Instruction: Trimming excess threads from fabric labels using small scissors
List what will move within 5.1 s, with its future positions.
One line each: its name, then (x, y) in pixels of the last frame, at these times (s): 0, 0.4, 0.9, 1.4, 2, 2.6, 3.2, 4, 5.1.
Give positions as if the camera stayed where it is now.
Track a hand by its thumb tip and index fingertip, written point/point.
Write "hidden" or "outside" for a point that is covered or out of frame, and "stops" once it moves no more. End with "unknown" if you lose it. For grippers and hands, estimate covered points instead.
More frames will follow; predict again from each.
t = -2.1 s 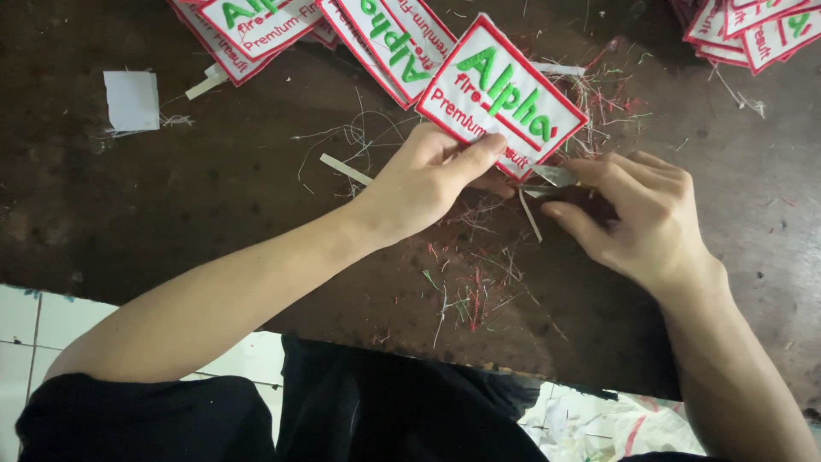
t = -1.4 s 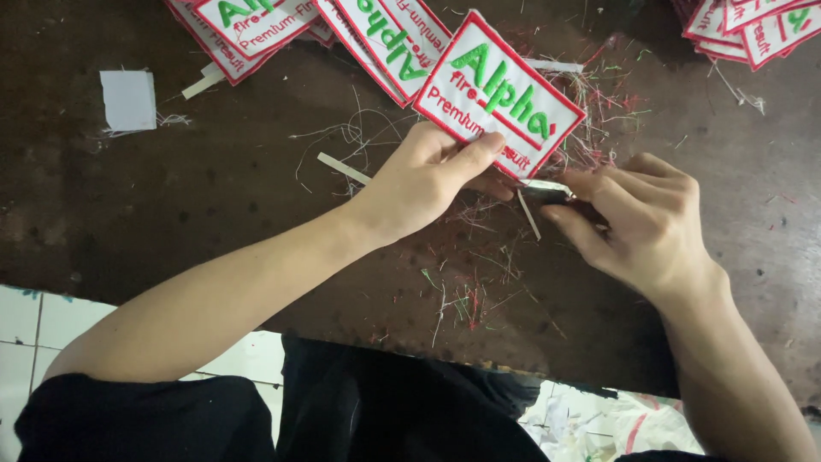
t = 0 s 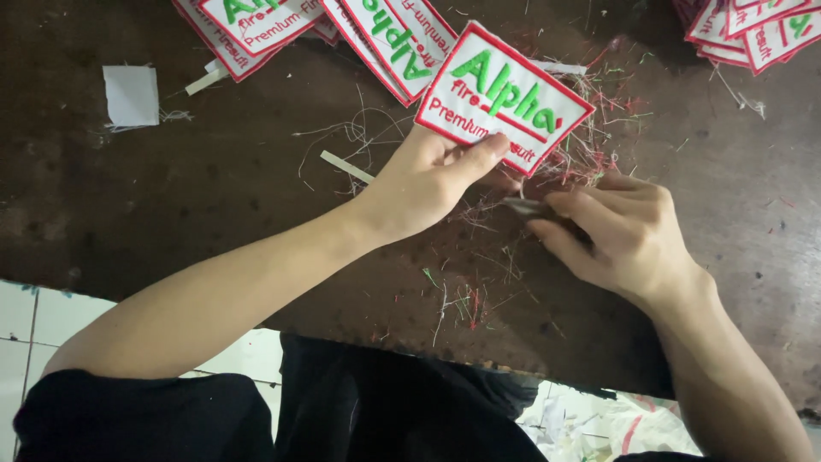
red-bordered Alpha fabric label: (503, 100) (509, 115) (503, 100) (505, 103) (504, 102) (502, 117) (502, 110) (531, 138) (540, 132)
small metal thread snips: (544, 209) (559, 182) (565, 186) (564, 181) (583, 166) (574, 175) (578, 184) (634, 163) (579, 164)
left hand: (509, 144)/(534, 142) (515, 159)/(540, 141) (511, 147)/(533, 124) (514, 149)/(538, 136) (513, 150)/(537, 143) (518, 160)/(537, 161) (517, 159)/(537, 154) (514, 161)/(521, 179) (522, 163)/(540, 152)
right hand: (532, 220)/(556, 205) (541, 199)/(571, 185) (544, 201)/(576, 187) (537, 196)/(575, 186) (559, 180)/(596, 174) (562, 185)/(577, 183) (558, 185)/(583, 193) (580, 167)/(581, 184) (560, 184)/(590, 172)

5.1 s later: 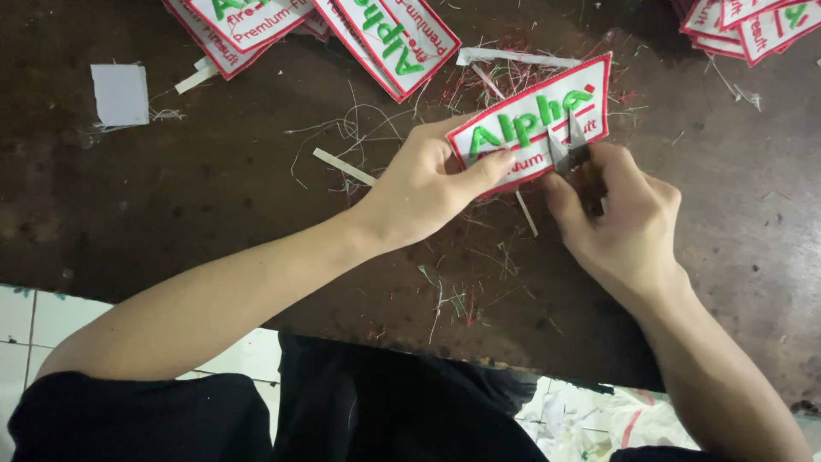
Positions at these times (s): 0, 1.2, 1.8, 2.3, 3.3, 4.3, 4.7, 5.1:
red-bordered Alpha fabric label: (534, 127) (526, 97) (532, 115) (530, 111) (529, 107) (528, 109) (528, 120) (520, 102)
left hand: (516, 159)/(534, 147) (509, 142)/(531, 123) (515, 150)/(530, 145) (512, 145)/(535, 143) (505, 142)/(536, 141) (506, 153)/(524, 160) (506, 159)/(525, 161) (501, 148)/(524, 146)
right hand: (556, 180)/(585, 167) (549, 182)/(584, 165) (548, 186)/(578, 161) (551, 191)/(576, 180) (565, 175)/(600, 178) (565, 180)/(594, 169) (558, 181)/(587, 171) (560, 184)/(584, 171)

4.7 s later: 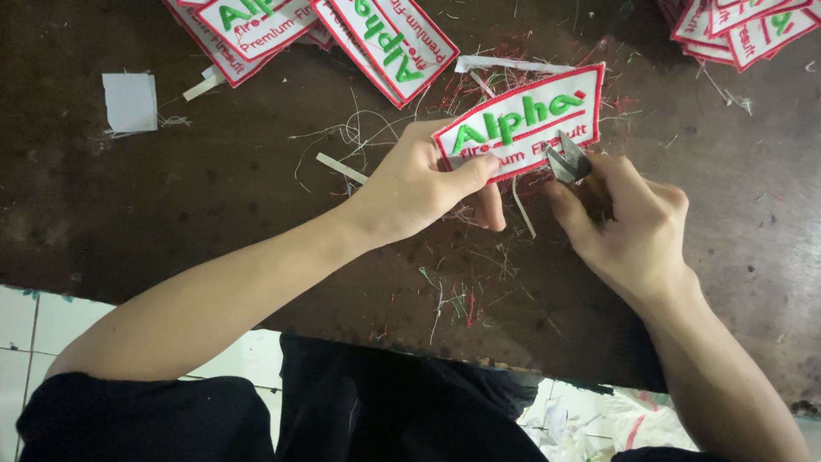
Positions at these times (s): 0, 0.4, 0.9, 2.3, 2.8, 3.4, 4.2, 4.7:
red-bordered Alpha fabric label: (523, 124) (516, 107) (525, 121) (521, 121) (515, 123) (519, 121) (516, 119) (509, 130)
small metal thread snips: (576, 169) (574, 173) (563, 177) (572, 169) (566, 173) (572, 185) (593, 165) (583, 172)
right hand: (555, 184)/(582, 174) (557, 187)/(580, 174) (551, 187)/(574, 183) (557, 178)/(580, 168) (565, 188)/(566, 193) (554, 199)/(582, 181) (570, 176)/(597, 179) (562, 180)/(587, 175)

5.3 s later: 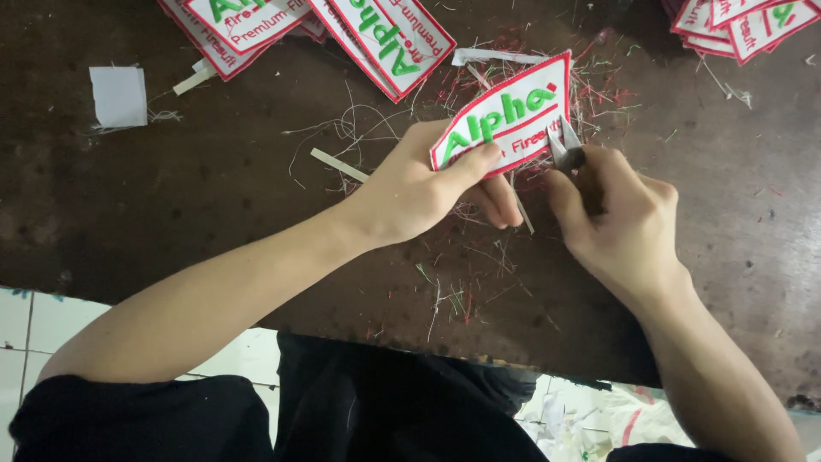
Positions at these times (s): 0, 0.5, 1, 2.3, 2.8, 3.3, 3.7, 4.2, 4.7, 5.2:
red-bordered Alpha fabric label: (508, 121) (504, 122) (506, 128) (526, 135) (512, 122) (516, 134) (526, 150) (500, 110) (514, 130) (538, 159)
small metal thread snips: (572, 160) (574, 156) (573, 159) (689, 129) (605, 146) (634, 141) (598, 187) (711, 138) (619, 166) (652, 132)
left hand: (507, 146)/(532, 170) (507, 153)/(533, 162) (508, 159)/(528, 179) (516, 168)/(549, 165) (503, 153)/(535, 156) (504, 168)/(536, 157) (511, 187)/(546, 150) (485, 144)/(510, 133) (501, 153)/(508, 142) (514, 183)/(543, 173)
right hand: (558, 175)/(576, 171) (554, 171)/(581, 156) (579, 170)/(558, 188) (655, 136)/(670, 174) (585, 157)/(618, 139) (598, 154)/(618, 135) (565, 171)/(578, 148) (636, 160)/(639, 187) (590, 160)/(584, 133) (615, 135)/(619, 138)

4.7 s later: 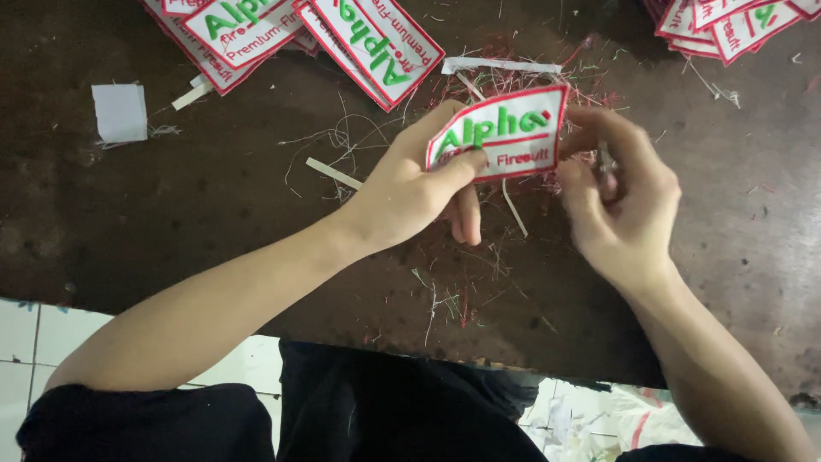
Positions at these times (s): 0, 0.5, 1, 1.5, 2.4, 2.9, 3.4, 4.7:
red-bordered Alpha fabric label: (500, 135) (525, 162) (510, 157) (513, 143) (511, 137) (509, 140) (511, 143) (524, 142)
small metal thread snips: (605, 167) (637, 133) (545, 200) (596, 185) (560, 175) (555, 184) (553, 188) (548, 169)
left hand: (488, 157)/(495, 146) (502, 186)/(531, 175) (497, 192)/(532, 166) (491, 165)/(517, 149) (494, 157)/(518, 162) (487, 155)/(513, 147) (486, 156)/(505, 149) (479, 139)/(515, 158)
right hand: (577, 162)/(571, 136) (601, 137)/(605, 140) (562, 190)/(549, 165) (563, 179)/(599, 185) (528, 188)/(577, 187) (521, 198)/(565, 185) (521, 200)/(565, 191) (528, 188)/(559, 166)

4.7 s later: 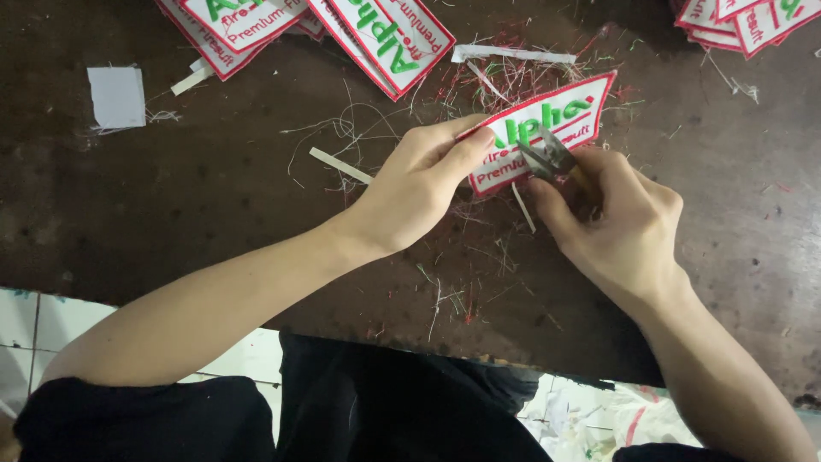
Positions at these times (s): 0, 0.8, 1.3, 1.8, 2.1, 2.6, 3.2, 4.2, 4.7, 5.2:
red-bordered Alpha fabric label: (539, 135) (545, 139) (545, 145) (536, 144) (535, 156) (537, 149) (529, 198) (534, 138) (575, 162) (545, 125)
small metal thread snips: (559, 163) (563, 167) (566, 155) (561, 169) (554, 179) (558, 181) (578, 175) (556, 179) (552, 249) (565, 178)
left hand: (492, 131)/(528, 151) (504, 156)/(532, 152) (519, 174)/(550, 161) (507, 158)/(520, 156) (509, 169)/(510, 175) (509, 155)/(522, 170) (516, 196)/(532, 202) (498, 143)/(525, 154) (520, 171)/(512, 205) (496, 129)/(526, 130)
right hand: (538, 182)/(570, 160) (536, 181)/(572, 162) (577, 176)/(574, 201) (543, 189)/(572, 182) (541, 189)/(565, 202) (542, 195)/(570, 210) (551, 188)/(582, 161) (530, 194)/(564, 156) (549, 211)/(537, 202) (534, 192)/(573, 165)

